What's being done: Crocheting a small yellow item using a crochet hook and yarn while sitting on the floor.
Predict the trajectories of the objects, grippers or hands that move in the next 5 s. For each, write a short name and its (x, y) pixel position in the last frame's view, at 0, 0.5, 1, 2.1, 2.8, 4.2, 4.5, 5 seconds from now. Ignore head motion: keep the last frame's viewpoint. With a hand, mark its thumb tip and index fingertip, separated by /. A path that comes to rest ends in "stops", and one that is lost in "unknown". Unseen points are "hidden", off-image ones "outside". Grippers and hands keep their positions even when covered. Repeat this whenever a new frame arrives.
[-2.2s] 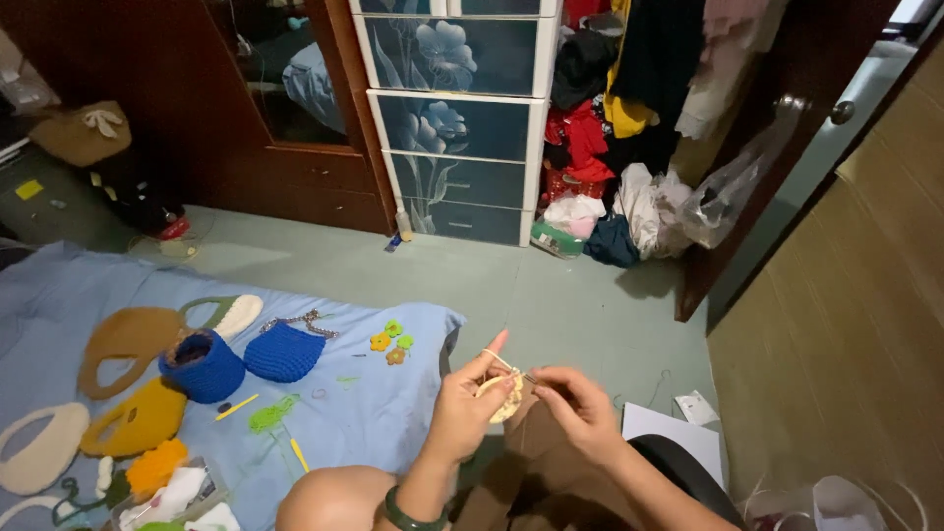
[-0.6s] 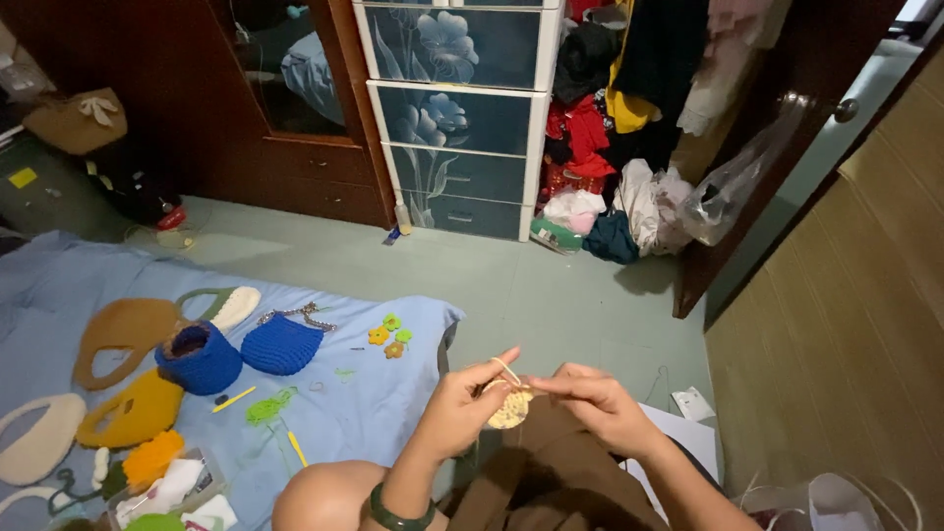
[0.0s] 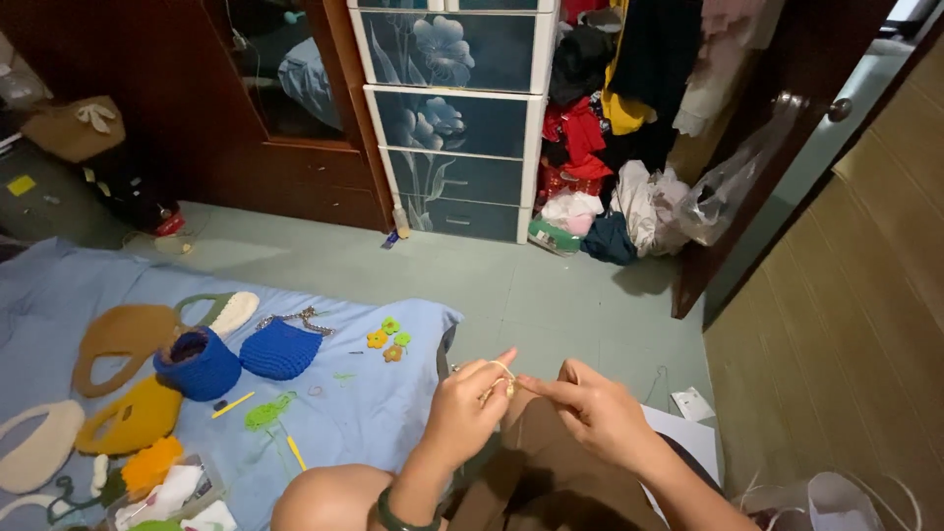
small yellow crochet piece: (509, 388) (518, 370) (501, 390) (508, 398) (507, 391) (499, 389) (512, 410) (518, 379)
left hand: (503, 390)/(506, 387) (516, 379)/(514, 359) (497, 384)/(506, 354) (505, 392)/(515, 375) (507, 399)/(514, 373) (499, 387)/(510, 373) (506, 400)/(519, 383) (510, 386)/(519, 382)
right hand: (564, 408)/(522, 383) (537, 385)/(520, 363) (558, 400)/(519, 376) (554, 394)/(523, 374) (557, 398)/(524, 381) (552, 390)/(541, 387) (547, 395)/(520, 374) (540, 389)/(520, 374)

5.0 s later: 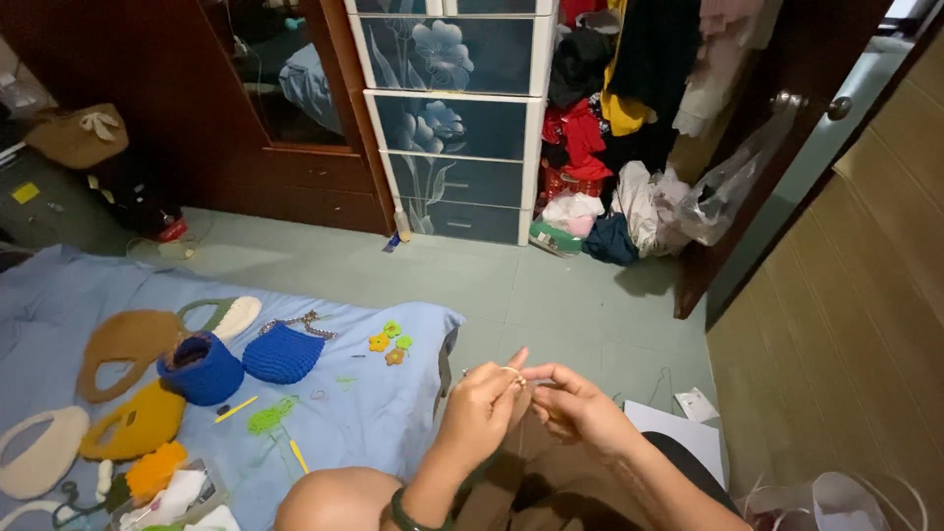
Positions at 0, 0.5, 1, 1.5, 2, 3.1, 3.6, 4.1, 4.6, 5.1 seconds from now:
small yellow crochet piece: (519, 382) (501, 413) (499, 413) (518, 398) (514, 415) (519, 375) (493, 383) (508, 398) (501, 387) (510, 395)
yellow-handled crochet hook: (540, 383) (551, 395) (542, 406) (554, 401) (543, 396) (540, 379) (526, 386) (540, 383) stops
left hand: (511, 390)/(520, 385) (509, 397)/(510, 397) (503, 408)/(504, 410) (509, 398)/(515, 350) (509, 401)/(522, 376) (523, 383)/(504, 343) (495, 388)/(505, 373) (505, 394)/(517, 384) (499, 384)/(506, 390) (510, 403)/(519, 369)
right hand: (541, 392)/(521, 377) (548, 403)/(530, 389) (551, 407)/(534, 401) (551, 389)/(531, 372) (569, 407)/(539, 396) (540, 382)/(528, 370) (562, 411)/(518, 383) (551, 392)/(520, 375) (553, 390)/(536, 379) (552, 391)/(538, 378)

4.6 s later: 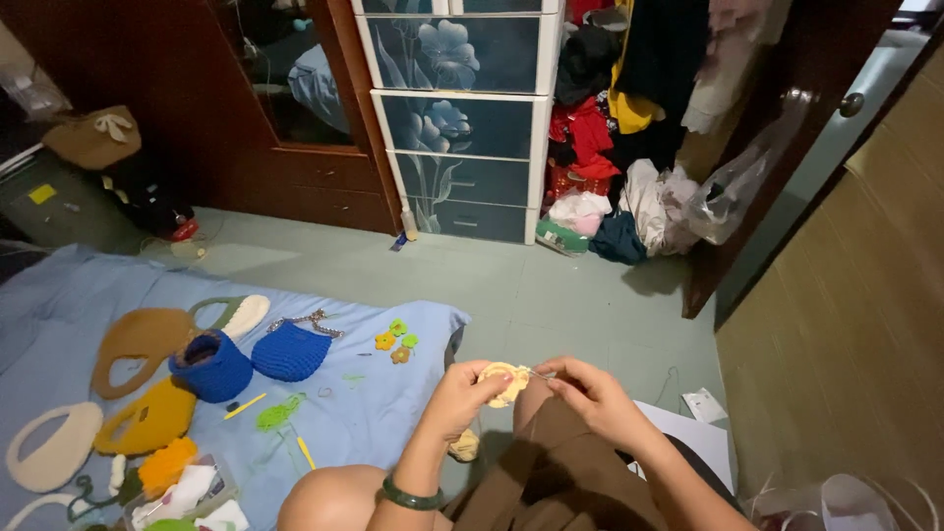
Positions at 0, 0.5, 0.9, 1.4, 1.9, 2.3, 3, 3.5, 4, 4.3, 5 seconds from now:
small yellow crochet piece: (504, 383) (514, 392) (510, 390) (512, 376) (514, 370) (510, 373) (515, 392) (505, 388) (512, 381) (519, 411) (519, 418)
yellow-handled crochet hook: (547, 375) (548, 381) (547, 381) (542, 379) (541, 377) (549, 376) (554, 378) (551, 377) (555, 369) (550, 373) (572, 346)
left hand: (502, 381)/(509, 386) (513, 400)/(523, 366) (513, 395)/(514, 341) (512, 382)/(516, 378) (509, 378)/(518, 371) (512, 376)/(516, 371) (518, 385)/(484, 322) (510, 383)/(489, 324) (507, 387)/(517, 337) (527, 399)/(516, 349) (522, 413)/(531, 381)
right hand: (556, 386)/(539, 375) (556, 387)/(541, 375) (555, 389)/(537, 378) (562, 394)/(538, 377) (564, 391)/(542, 375) (553, 386)/(540, 369) (555, 386)/(544, 371) (561, 386)/(549, 375) (569, 387)/(556, 367) (531, 383)/(531, 383) (559, 322)/(556, 326)

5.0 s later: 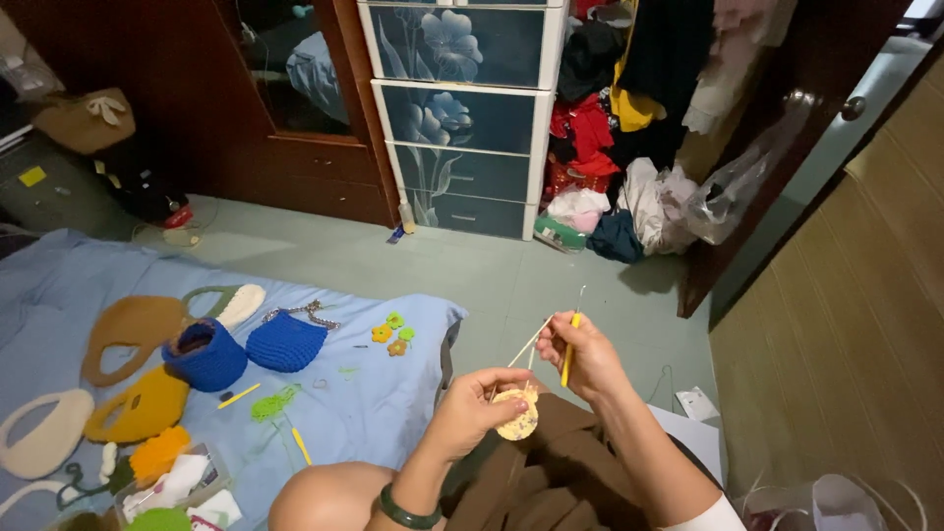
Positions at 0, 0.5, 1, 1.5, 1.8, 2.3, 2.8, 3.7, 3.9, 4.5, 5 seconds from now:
small yellow crochet piece: (516, 414) (514, 417) (513, 419) (514, 412) (504, 400) (499, 388) (505, 398) (512, 403) (523, 408) (528, 400) (516, 414)
yellow-handled crochet hook: (571, 344) (588, 327) (596, 316) (590, 321) (567, 345) (548, 397) (545, 398) (544, 393) (557, 401) (572, 409) (559, 409)
left hand: (519, 409)/(529, 377) (518, 411)/(527, 378) (518, 415)/(528, 380) (516, 404)/(526, 383) (509, 385)/(516, 374) (500, 378)/(499, 362) (502, 384)/(510, 370) (515, 392)/(512, 355) (490, 366)/(490, 358) (520, 402)/(509, 399) (511, 405)/(518, 367)
right hand: (558, 318)/(555, 323) (575, 306)/(573, 310) (584, 300)/(580, 303) (571, 317)/(569, 319) (574, 344)/(550, 333) (547, 408)/(532, 368) (545, 409)/(532, 364) (544, 404)/(524, 373) (563, 402)/(534, 383) (570, 398)/(541, 378) (554, 397)/(526, 378)

